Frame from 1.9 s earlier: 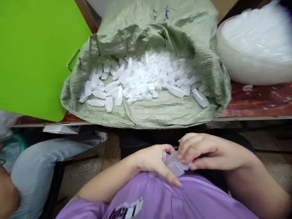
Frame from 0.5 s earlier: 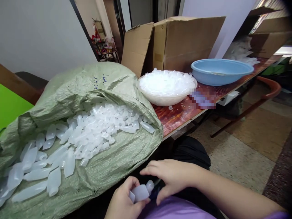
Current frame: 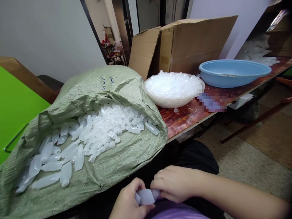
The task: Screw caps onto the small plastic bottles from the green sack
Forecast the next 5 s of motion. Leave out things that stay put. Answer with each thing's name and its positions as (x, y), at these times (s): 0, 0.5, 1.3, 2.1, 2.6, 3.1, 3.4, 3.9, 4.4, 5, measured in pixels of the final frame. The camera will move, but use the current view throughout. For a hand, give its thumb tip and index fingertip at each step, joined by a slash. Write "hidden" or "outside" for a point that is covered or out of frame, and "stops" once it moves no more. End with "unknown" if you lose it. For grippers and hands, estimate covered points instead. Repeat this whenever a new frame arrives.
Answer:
handful of small translucent plastic bottles: (145, 197) (155, 211) (144, 180) (139, 191) (141, 192) (140, 188) (138, 190) (136, 184) outside (130, 170)
small translucent bottle cap: hidden hidden hidden (150, 184) (151, 183) (150, 178) (149, 179) hidden hidden hidden
left hand: (149, 208)/(143, 196) outside/(152, 207) (146, 184)/(147, 178) (137, 181)/(140, 178) (139, 180)/(141, 179) (138, 177)/(138, 177) (137, 178)/(136, 178) (135, 169)/(135, 168) (127, 190)/(131, 201) (130, 170)/(128, 165)
right hand: (159, 198)/(156, 194) (167, 217)/(166, 206) (151, 125)/(152, 127) (153, 184)/(146, 180) (151, 182)/(153, 186) (149, 181)/(148, 177) (147, 184)/(146, 179) (154, 171)/(155, 173) (143, 121)/(141, 119) (131, 147)/(128, 142)

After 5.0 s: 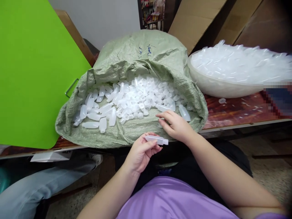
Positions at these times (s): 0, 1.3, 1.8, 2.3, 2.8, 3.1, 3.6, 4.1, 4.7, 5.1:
handful of small translucent plastic bottles: (156, 140) (149, 149) (155, 151) (163, 155) (163, 164) (159, 170) (159, 173) hidden hidden hidden
small translucent bottle cap: hidden (163, 145) (167, 157) (173, 155) (172, 166) (166, 170) hidden hidden hidden hidden
left hand: (158, 140)/(154, 135) (149, 143)/(149, 155) unknown
right hand: (160, 121)/(156, 116) (161, 158)/(160, 144) (166, 168)/(159, 158) (176, 156)/(169, 154) (170, 172)/(168, 163) (164, 166)/(170, 177) (163, 170)/(167, 176) (168, 146)/(167, 145) (159, 101)/(158, 100) (159, 100)/(158, 99)

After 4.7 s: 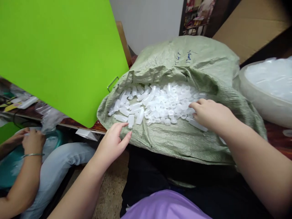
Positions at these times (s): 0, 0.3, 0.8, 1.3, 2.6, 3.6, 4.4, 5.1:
left hand: (132, 132)/(130, 124) (125, 122)/(119, 111) (132, 115)/(124, 113) (126, 124)/(134, 120) (128, 116)/(122, 111) (137, 116)/(137, 108) (137, 115)/(137, 102) (135, 111)/(135, 100)
right hand: (193, 110)/(192, 109) (193, 109)/(192, 108) (180, 140)/(178, 133) (182, 140)/(179, 135) stops

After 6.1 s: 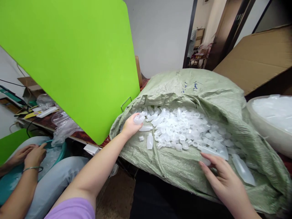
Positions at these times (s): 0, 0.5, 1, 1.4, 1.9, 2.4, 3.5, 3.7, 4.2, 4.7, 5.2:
bunch of small translucent plastic bottles: (139, 119) (180, 182) (182, 175) (184, 169) (185, 167) (186, 167) (190, 169) (190, 168) outside (196, 208) outside
small translucent bottle cap: (205, 161) (199, 185) (204, 173) (203, 172) (202, 169) (201, 167) (204, 170) (203, 169) outside hidden hidden
small translucent bottle cap: hidden hidden hidden hidden hidden hidden hidden hidden hidden (235, 186) outside
left hand: (144, 124)/(141, 115) (184, 192)/(186, 178) unknown
right hand: (202, 165)/(201, 155) (201, 192)/(192, 182) (203, 177)/(201, 175) (207, 178)/(194, 172) (201, 170)/(200, 173) (203, 170)/(197, 166) (202, 175)/(199, 170) (200, 174)/(199, 173) (218, 142)/(220, 139) (235, 191)/(226, 175) outside

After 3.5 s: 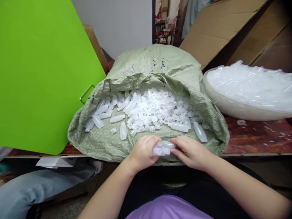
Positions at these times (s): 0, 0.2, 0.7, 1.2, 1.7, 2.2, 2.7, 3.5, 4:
bunch of small translucent plastic bottles: (162, 148) (161, 148) (172, 195) (170, 176) (177, 188) (179, 183) (178, 185) (172, 173) (170, 177)
small translucent bottle cap: (172, 145) (172, 145) (188, 198) hidden hidden hidden hidden hidden hidden
small translucent bottle cap: hidden hidden hidden (194, 152) (195, 197) (189, 184) (187, 189) hidden hidden
left hand: (158, 151)/(161, 145) (159, 151)/(160, 144) (169, 201)/(172, 187) (169, 183)/(172, 175) (178, 207)/(182, 184) (179, 203)/(180, 190) (175, 202)/(180, 186) (170, 179)/(172, 168) (167, 184)/(171, 173)
right hand: (171, 150)/(169, 146) (169, 150)/(170, 149) (182, 117)/(184, 114) (194, 156)/(187, 145) (199, 204)/(190, 196) (187, 177)/(191, 192) (186, 190)/(184, 191) (177, 173)/(176, 169) (173, 128)/(171, 125)

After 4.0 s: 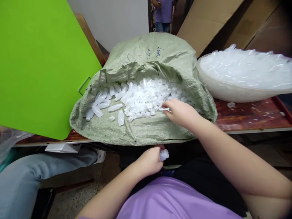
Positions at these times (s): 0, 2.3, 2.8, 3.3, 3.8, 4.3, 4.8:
bunch of small translucent plastic bottles: (164, 155) hidden hidden (168, 142) (168, 134) (164, 148) (161, 153)
small translucent bottle cap: hidden hidden hidden (185, 147) (180, 132) (178, 145) (170, 147)

